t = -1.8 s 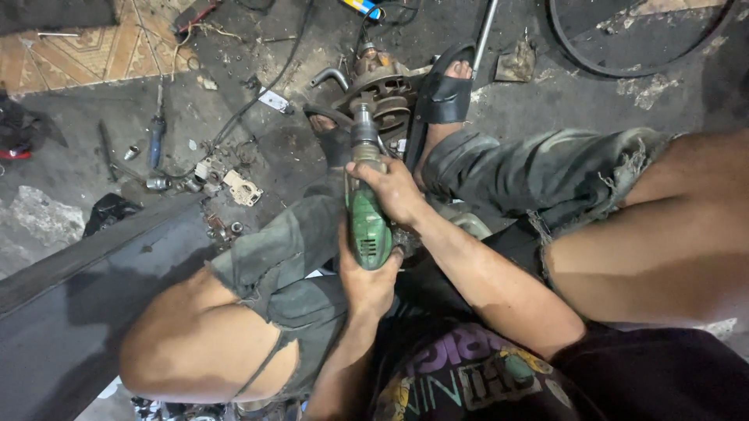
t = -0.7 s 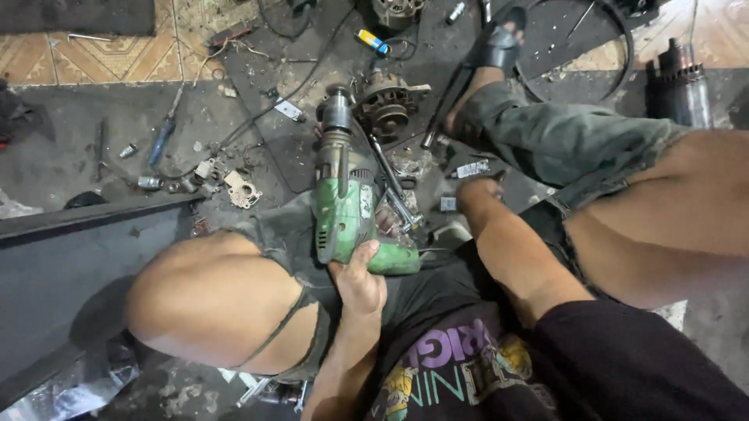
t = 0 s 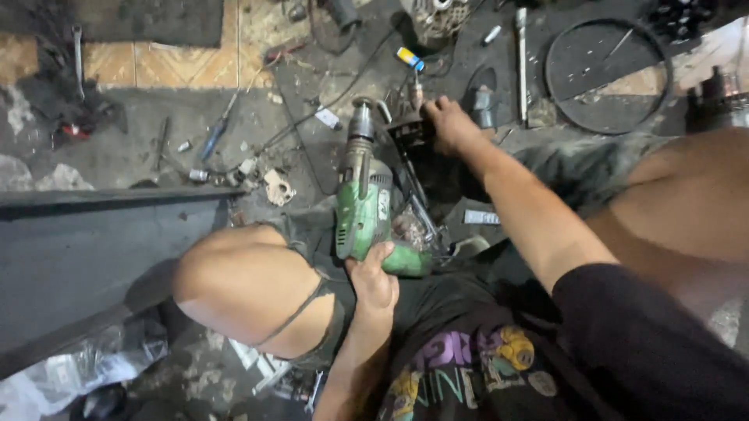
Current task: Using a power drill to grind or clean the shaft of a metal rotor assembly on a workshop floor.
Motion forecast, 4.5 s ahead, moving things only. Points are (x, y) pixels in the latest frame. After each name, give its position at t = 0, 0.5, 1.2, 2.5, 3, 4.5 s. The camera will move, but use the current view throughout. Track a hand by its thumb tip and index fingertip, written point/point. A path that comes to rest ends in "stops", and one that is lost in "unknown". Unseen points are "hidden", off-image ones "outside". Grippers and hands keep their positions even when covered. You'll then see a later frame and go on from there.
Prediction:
green power drill: (363, 193) (360, 195) (376, 176) (386, 183) (396, 182) (400, 161)
metal rotor assembly with pulley: (418, 125) (418, 120) (421, 112) (440, 107) (439, 105) (448, 91)
left hand: (397, 239)/(373, 230) (382, 266)/(382, 251) (410, 227)/(389, 208) (402, 240)/(397, 218) (428, 229)/(404, 211) (417, 217)/(383, 189)
right hand: (441, 145)/(427, 108) (441, 131)/(433, 99) (437, 121)/(442, 100) (452, 96)/(442, 81) (453, 101)/(448, 82) (392, 144)/(398, 136)

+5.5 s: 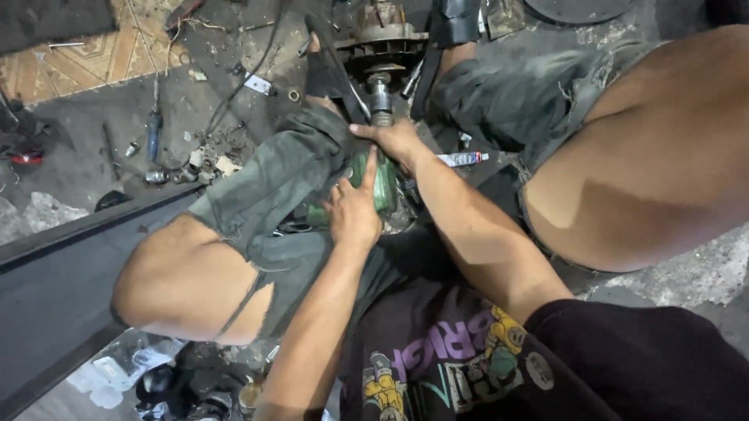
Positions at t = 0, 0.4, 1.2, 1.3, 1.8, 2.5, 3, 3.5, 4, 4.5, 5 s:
green power drill: (374, 164) (375, 154) (373, 152) (372, 151) (374, 150) (372, 151) stops
left hand: (374, 217)/(371, 153) (381, 210)/(350, 146) (369, 205)/(355, 143) (367, 205)/(354, 143) (360, 203)/(347, 141) (360, 206)/(345, 144) stops
right hand: (356, 134)/(371, 134) (357, 120)/(372, 118) (356, 116)/(369, 117) (358, 115)/(369, 116) (367, 116)/(379, 119) (359, 117)/(372, 118) (358, 119)/(370, 118) stops

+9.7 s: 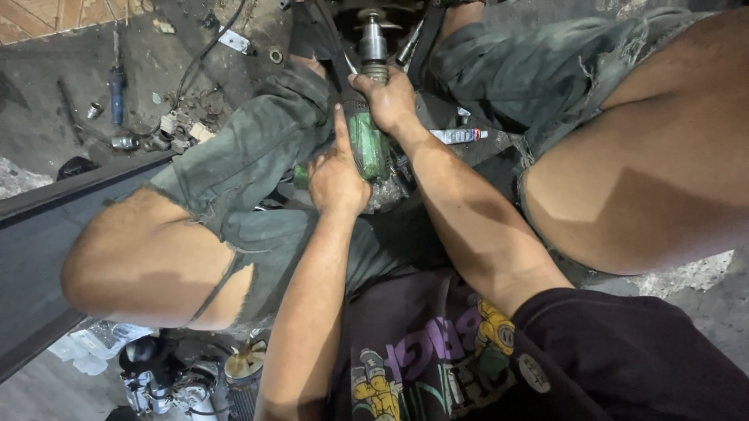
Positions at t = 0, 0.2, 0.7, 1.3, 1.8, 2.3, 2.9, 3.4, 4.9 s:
green power drill: (366, 119) (366, 118) (367, 119) (366, 119) (363, 119) (364, 119) (364, 120) (370, 118) (376, 104)
left hand: (352, 182)/(333, 108) (352, 183)/(333, 107) (353, 183)/(334, 108) (351, 182)/(334, 108) (352, 183)/(331, 108) (349, 182)/(331, 108) (348, 183)/(332, 109) (358, 180)/(336, 107) (363, 170)/(341, 98)

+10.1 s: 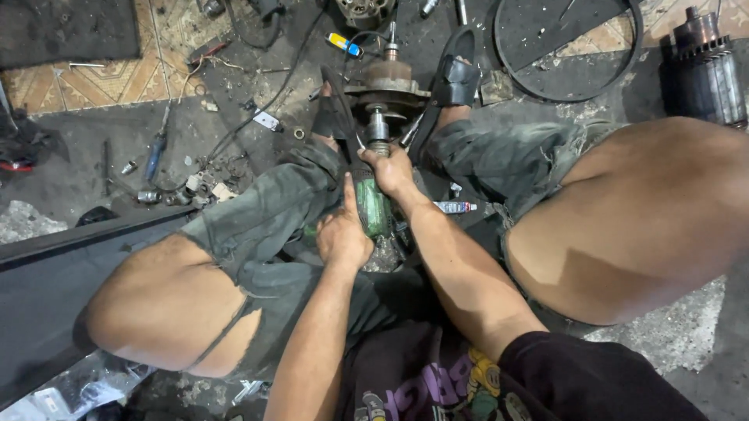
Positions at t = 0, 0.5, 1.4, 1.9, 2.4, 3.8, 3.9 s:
left hand: (360, 239)/(345, 177) (362, 240)/(352, 174) (360, 240)/(349, 175) (360, 239)/(348, 175) (357, 241)/(345, 177) (382, 254)/(340, 195) (381, 253)/(342, 193)

